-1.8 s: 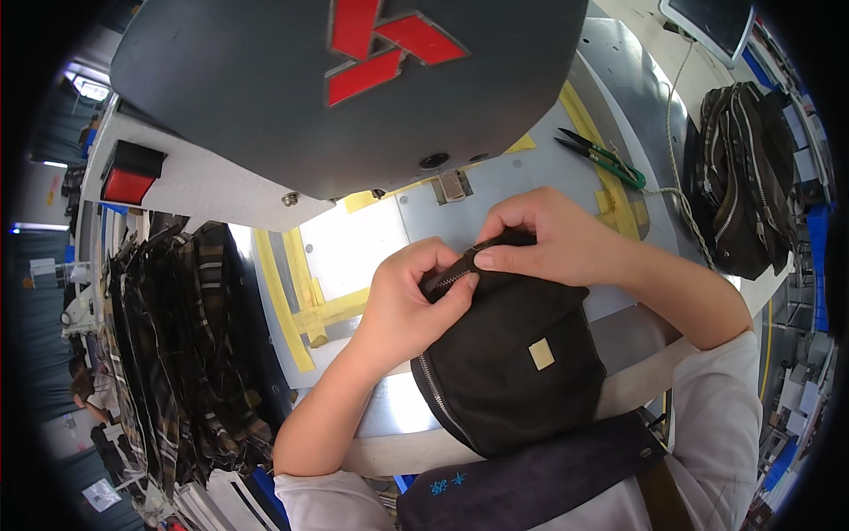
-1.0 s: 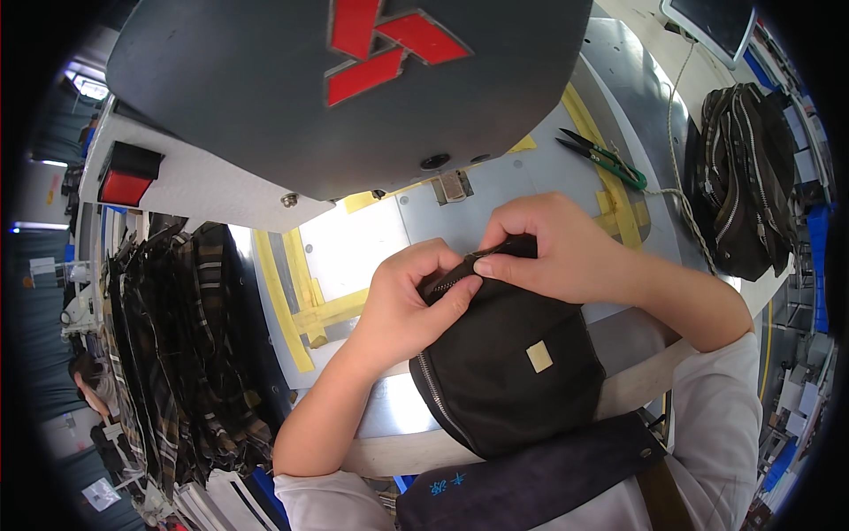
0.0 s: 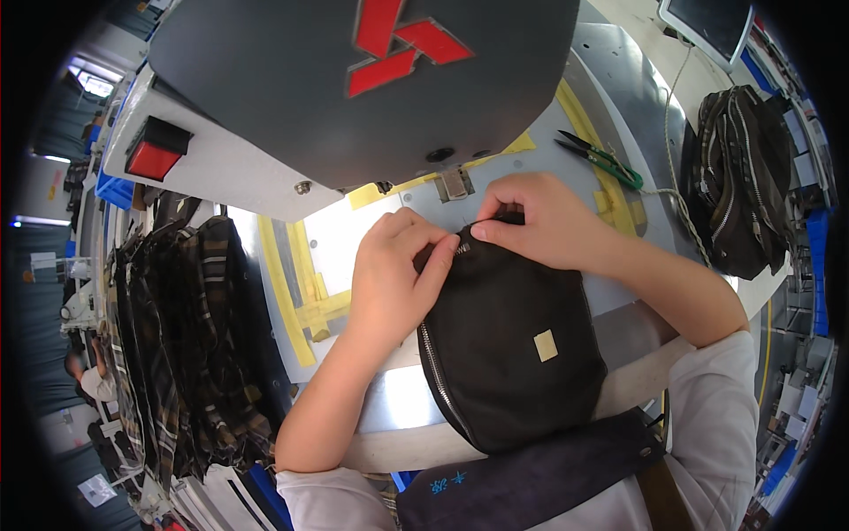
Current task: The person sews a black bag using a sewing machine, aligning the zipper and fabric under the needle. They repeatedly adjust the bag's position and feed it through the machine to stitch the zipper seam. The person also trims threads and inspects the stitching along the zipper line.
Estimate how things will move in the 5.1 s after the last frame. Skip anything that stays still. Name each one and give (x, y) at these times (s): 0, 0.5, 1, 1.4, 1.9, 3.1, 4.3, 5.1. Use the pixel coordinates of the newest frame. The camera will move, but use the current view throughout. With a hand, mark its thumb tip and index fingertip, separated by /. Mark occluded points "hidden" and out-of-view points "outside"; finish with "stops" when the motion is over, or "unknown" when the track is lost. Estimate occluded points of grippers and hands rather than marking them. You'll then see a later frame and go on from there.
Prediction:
black zippered bag with gold label: (512, 336) (505, 311) (504, 299) stops
left hand: (448, 244)/(441, 242) (438, 195)/(427, 194) (436, 182)/(425, 178) (432, 181)/(420, 179) (424, 216)/(447, 196) (424, 219)/(450, 197) (468, 229)/(467, 185) (467, 248)/(467, 198)
right hand: (478, 235)/(490, 228) (481, 187)/(488, 183) (479, 175)/(480, 170) (478, 170)/(476, 165) (472, 171)/(473, 166) (467, 168)/(474, 160) (503, 136)/(505, 131) (492, 201)/(484, 186)

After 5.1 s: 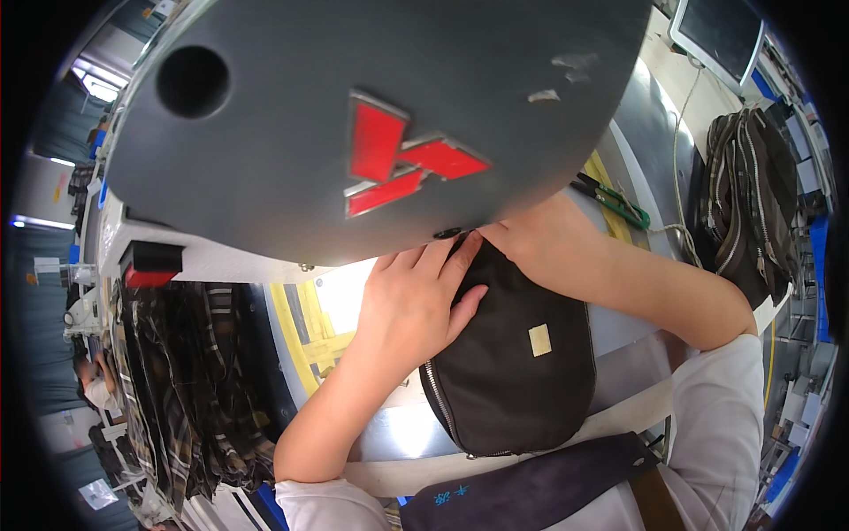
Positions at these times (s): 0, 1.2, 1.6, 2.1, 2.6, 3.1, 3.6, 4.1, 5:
left hand: (472, 288)/(473, 240) (439, 259)/(455, 235) (432, 264)/(457, 235) (428, 271)/(458, 236) (434, 269)/(458, 236) stops
right hand: (497, 241)/(490, 225) (499, 247)/(493, 233) (504, 244)/(496, 224) (506, 249)/(499, 234) (506, 248)/(501, 234) (505, 250)/(504, 236) (504, 246)/(500, 232) (502, 235)/(496, 218) (500, 241)/(490, 218)

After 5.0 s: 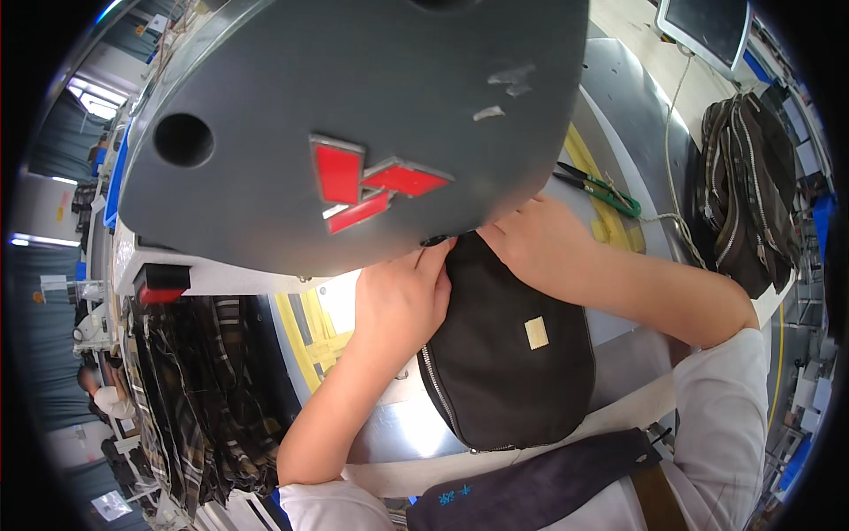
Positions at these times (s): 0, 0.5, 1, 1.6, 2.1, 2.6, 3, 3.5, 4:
black zippered bag with gold label: (508, 336) (509, 341) (506, 337) (505, 326) (505, 329) (524, 335) (517, 418) (520, 411) (521, 409)
green thread snips: (598, 189) (598, 189) (598, 189) (598, 189) (598, 189) (598, 189) (598, 189) (607, 168) (551, 241)
left hand: (432, 268)/(451, 238) (431, 284)/(465, 248) (431, 279)/(462, 246) (430, 260)/(454, 234) (431, 263)/(458, 234) (467, 264)/(479, 235) (501, 348)/(495, 325) (507, 349)/(501, 321) (506, 350)/(497, 334)
right hand: (497, 242)/(486, 221) (500, 247)/(487, 225) (501, 242)/(485, 218) (499, 228)/(485, 210) (499, 231)/(489, 214) (528, 235)/(504, 224) (545, 350)/(528, 353) (623, 177)/(614, 159) (541, 263)/(561, 233)

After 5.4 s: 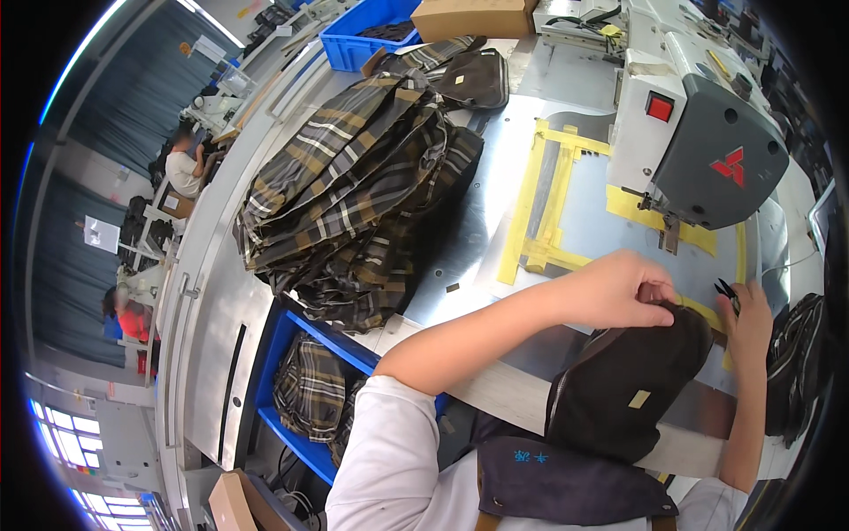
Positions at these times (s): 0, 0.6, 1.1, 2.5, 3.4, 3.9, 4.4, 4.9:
black zippered bag with gold label: (627, 378) (633, 371) (629, 372) (652, 372) (653, 373) (651, 372) (653, 371) (645, 376)
left hand: (666, 324)/(662, 310) (671, 303)/(672, 287) (668, 317)/(679, 302) (649, 320)/(657, 318) (636, 326)/(655, 329) (649, 324)/(663, 320) (653, 314)/(663, 302) (649, 331)/(642, 317)
right hand: (725, 292)/(737, 288) (694, 293)/(702, 292) (693, 323)/(700, 318) (668, 352)/(670, 357) (675, 349)/(681, 346) (671, 350)/(676, 360) (674, 326)/(685, 324) (673, 307)/(671, 311)

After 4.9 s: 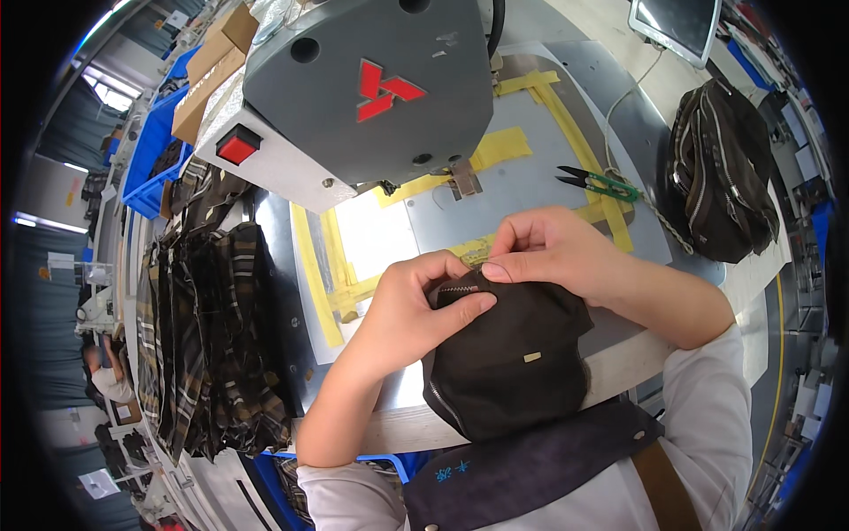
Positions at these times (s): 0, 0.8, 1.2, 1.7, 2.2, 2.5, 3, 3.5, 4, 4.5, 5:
black zippered bag with gold label: (508, 354) (491, 345) (485, 357) (486, 352) (487, 353) (491, 358) (496, 358) (509, 364) (514, 340) (737, 147) (734, 166)
left hand: (485, 304)/(468, 295) (464, 283)/(456, 273) (463, 304)/(456, 291) (457, 300)/(453, 286) (457, 299)/(455, 285) (456, 299)/(453, 292) (465, 312)/(459, 306) (475, 337)/(469, 332) (436, 281)/(437, 263) (476, 298)/(466, 245) (155, 309)/(141, 293)
right hand: (485, 271)/(492, 272) (482, 258)/(480, 262) (477, 278)/(481, 287) (477, 266)/(477, 278) (476, 265)/(476, 272) (506, 324)/(510, 313) (510, 334)/(519, 336) (531, 349)/(525, 360) (530, 304)/(515, 263) (771, 156)/(762, 150) (721, 199)/(726, 169)

